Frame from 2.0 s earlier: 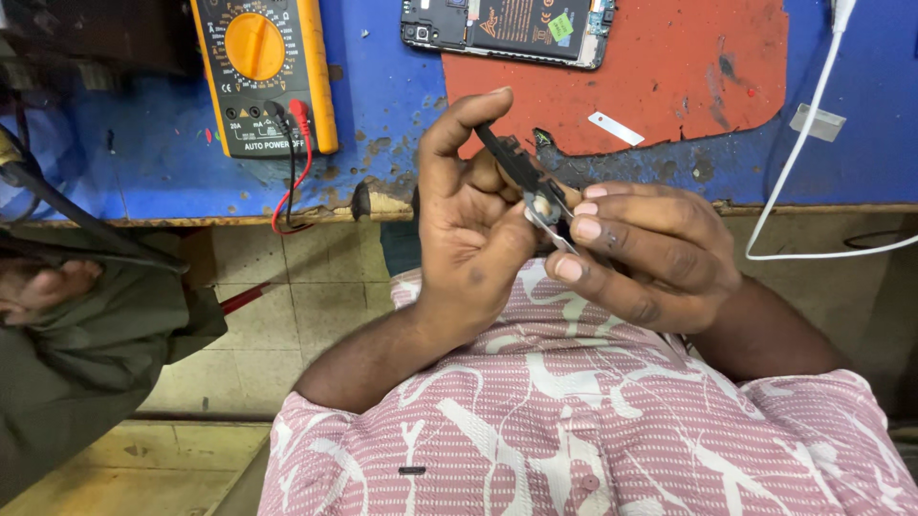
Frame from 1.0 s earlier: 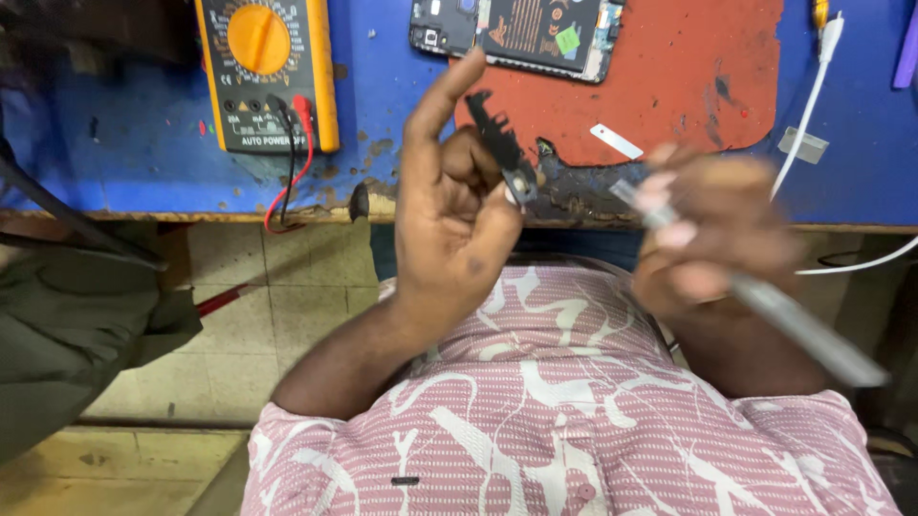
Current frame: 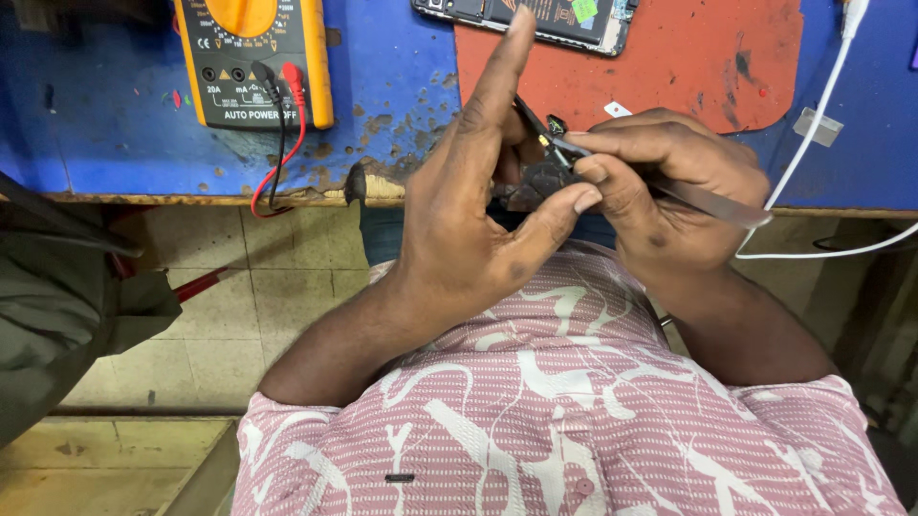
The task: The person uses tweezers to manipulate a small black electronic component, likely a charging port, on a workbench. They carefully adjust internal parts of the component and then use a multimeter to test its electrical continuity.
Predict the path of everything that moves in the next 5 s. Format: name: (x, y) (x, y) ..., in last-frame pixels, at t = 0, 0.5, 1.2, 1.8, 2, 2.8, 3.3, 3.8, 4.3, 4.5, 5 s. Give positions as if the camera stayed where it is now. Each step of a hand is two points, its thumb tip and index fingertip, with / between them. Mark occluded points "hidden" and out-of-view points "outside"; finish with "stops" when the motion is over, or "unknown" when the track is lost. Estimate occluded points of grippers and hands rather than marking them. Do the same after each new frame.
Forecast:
small black phone component: (546, 140) (544, 131) (547, 144) (558, 160) (552, 160) (556, 170) (556, 169) (576, 142) (577, 164) (578, 170) (581, 179)
metal tweezers: (674, 188) (665, 193) (675, 178) (669, 206) (656, 209) (654, 226) (661, 209) (714, 132) (694, 210) (692, 226) (667, 241)
left hand: (585, 185)/(508, 45) (562, 185)/(543, 94) (570, 186)/(553, 121) (568, 191)/(566, 127) (574, 190)/(565, 117) (565, 200)/(561, 142) (570, 198)/(562, 142) (568, 163)/(562, 130) (550, 169)/(554, 137) (546, 179)/(555, 147) (541, 189)/(559, 147)
right hand: (588, 160)/(588, 141) (580, 164)/(582, 139) (587, 155)/(588, 138) (573, 187)/(574, 140) (566, 186)/(570, 138) (576, 178)/(591, 151) (585, 174)/(585, 148) (626, 121)/(610, 112) (594, 168)/(614, 155) (592, 172)/(612, 161) (582, 178)/(614, 163)

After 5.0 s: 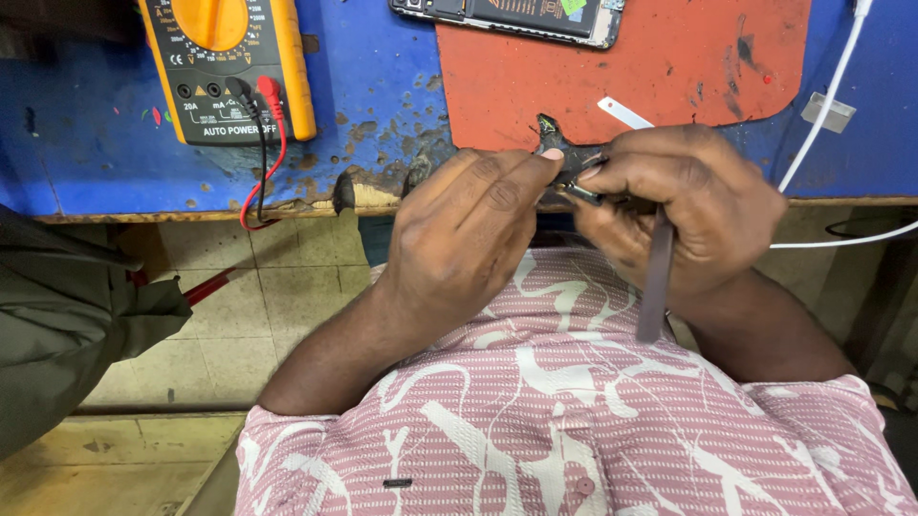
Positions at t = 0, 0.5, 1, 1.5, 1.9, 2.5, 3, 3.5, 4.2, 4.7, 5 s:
small black phone component: (571, 183) (575, 201) (577, 198) (572, 163) (566, 161) (572, 185) (571, 197) (569, 193) (562, 182) (553, 171) (561, 165)
metal tweezers: (661, 247) (635, 282) (633, 284) (641, 262) (658, 210) (635, 259) (616, 290) (609, 285) (598, 277) (668, 240) (673, 227)
left hand: (530, 195)/(545, 153) (551, 198)/(553, 175) (558, 199)/(556, 178) (545, 184)/(549, 159) (530, 182)/(544, 147) (538, 196)/(549, 164) (545, 202)/(556, 173) (543, 199)/(555, 171) (536, 199)/(546, 163) (538, 184)/(521, 145) (553, 188)/(554, 168)
right hand: (572, 181)/(604, 166) (561, 219)/(611, 192) (559, 231)/(609, 200) (554, 204)/(603, 169) (561, 187)/(590, 148) (562, 194)/(601, 170) (553, 217)/(595, 199) (545, 215)/(583, 196) (539, 217)/(580, 190) (575, 182)/(599, 167) (579, 190)/(599, 173)

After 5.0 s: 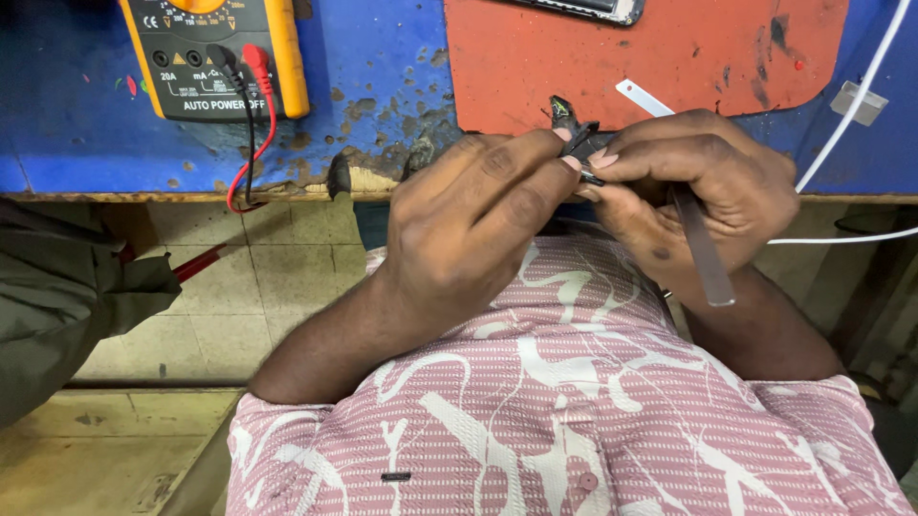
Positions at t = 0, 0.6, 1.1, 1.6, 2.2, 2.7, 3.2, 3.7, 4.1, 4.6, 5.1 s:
small black phone component: (577, 151) (570, 181) (555, 197) (543, 216) (548, 205) (548, 201) (556, 204) (550, 198) (546, 190) (535, 147) (539, 148)
metal tweezers: (691, 219) (696, 260) (631, 308) (641, 302) (676, 261) (694, 224) (697, 184) (705, 170) (700, 171) (744, 162) (683, 226)
left hand: (568, 176)/(572, 154) (549, 180)/(536, 160) (543, 183)/(556, 152) (533, 220)/(539, 193) (537, 212)/(530, 193) (514, 179)/(527, 173) (521, 188)/(539, 182) (535, 191)/(537, 180) (524, 180)/(532, 169) (524, 146)/(523, 129) (519, 147)/(518, 135)
right hand: (594, 178)/(616, 160) (598, 191)/(612, 172) (578, 248)/(570, 231) (561, 247)/(580, 226) (570, 225)/(592, 193) (581, 206)/(614, 164) (599, 191)/(617, 159) (596, 189)/(618, 161) (603, 175)/(622, 148) (747, 200)/(689, 157) (586, 198)/(626, 174)

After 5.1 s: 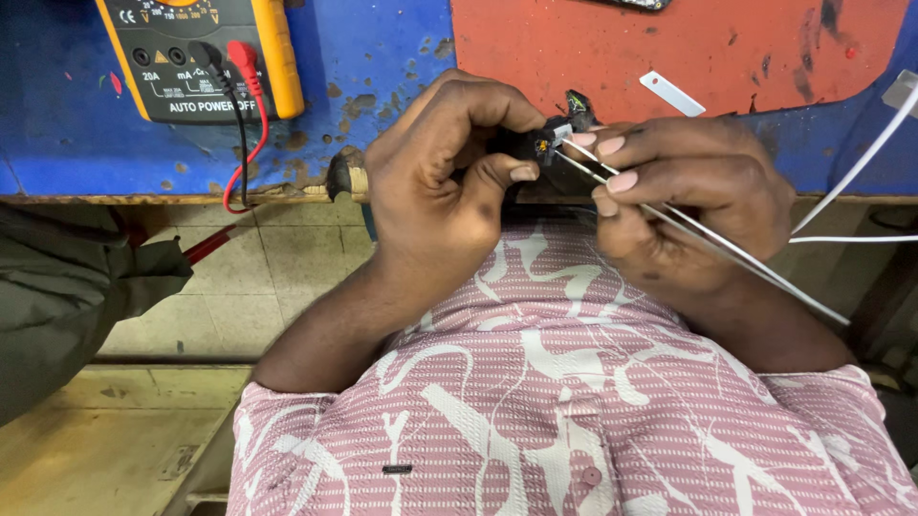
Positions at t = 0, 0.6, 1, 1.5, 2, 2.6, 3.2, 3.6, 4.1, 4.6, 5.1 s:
small black phone component: (542, 142) (537, 143) (535, 143) (526, 144) (531, 151) (535, 142) (553, 159) (525, 158) (509, 158) (501, 93) (539, 82)
metal tweezers: (696, 229) (680, 243) (681, 242) (687, 230) (674, 241) (772, 230) (739, 240) (710, 228) (657, 255) (588, 174) (651, 149)
left hand: (521, 141)/(519, 129) (522, 156)/(513, 132) (519, 156)/(508, 136) (513, 159)/(501, 130) (518, 162)/(506, 136) (513, 146)/(515, 129) (555, 189)/(523, 148) (556, 193)/(513, 148) (537, 176)/(487, 107) (433, 197)/(384, 157) (292, 233)/(245, 238)
right hand: (592, 197)/(636, 172) (574, 204)/(603, 191) (575, 196)/(606, 189) (582, 184)/(608, 183) (562, 208)/(584, 199) (657, 157)/(650, 124) (567, 178)/(592, 150) (547, 175)/(570, 149) (536, 172)/(545, 148) (537, 106)/(558, 109) (579, 89)/(580, 84)

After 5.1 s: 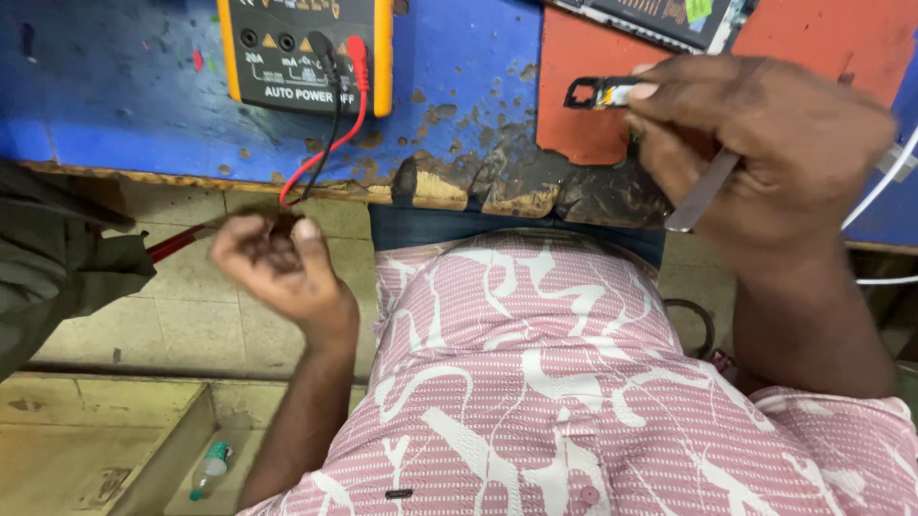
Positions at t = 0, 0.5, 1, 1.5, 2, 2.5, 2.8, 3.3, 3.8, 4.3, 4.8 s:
small black phone component: (607, 95) (583, 102) (573, 103) (567, 88) (574, 101) (582, 113) stops
metal tweezers: (720, 169) (661, 172) (628, 196) (617, 186) (626, 196) (883, 85) (849, 56) stops
red multimeter probe: hidden hidden (352, 270) (307, 288) (356, 160) (429, 170) (519, 232) (499, 173) (519, 149) (513, 138) (517, 132)
black multimeter probe: hidden hidden (365, 276) (321, 302) (390, 163) (486, 154) (598, 171) (700, 138) (675, 163) (669, 163) (663, 167)
left hand: (308, 219)/(258, 221) (345, 202)/(344, 185) (359, 256)/(367, 258) (315, 287)/(322, 287) (456, 172)/(461, 154) (540, 191)/(524, 124) (618, 221)/(616, 163) (538, 140)/(547, 115) (549, 141)/(537, 114) (541, 131)/(525, 107) (544, 128)/(532, 102)
right hand: (641, 105)/(648, 101) (616, 117)/(620, 106) (600, 121)/(598, 98) (595, 110)/(590, 89) (603, 122)/(595, 90) (849, 109)/(882, 81) (631, 205)/(676, 154) (635, 123)/(678, 105) (610, 149)/(644, 139) (601, 149)/(636, 132) (597, 145)/(633, 133)

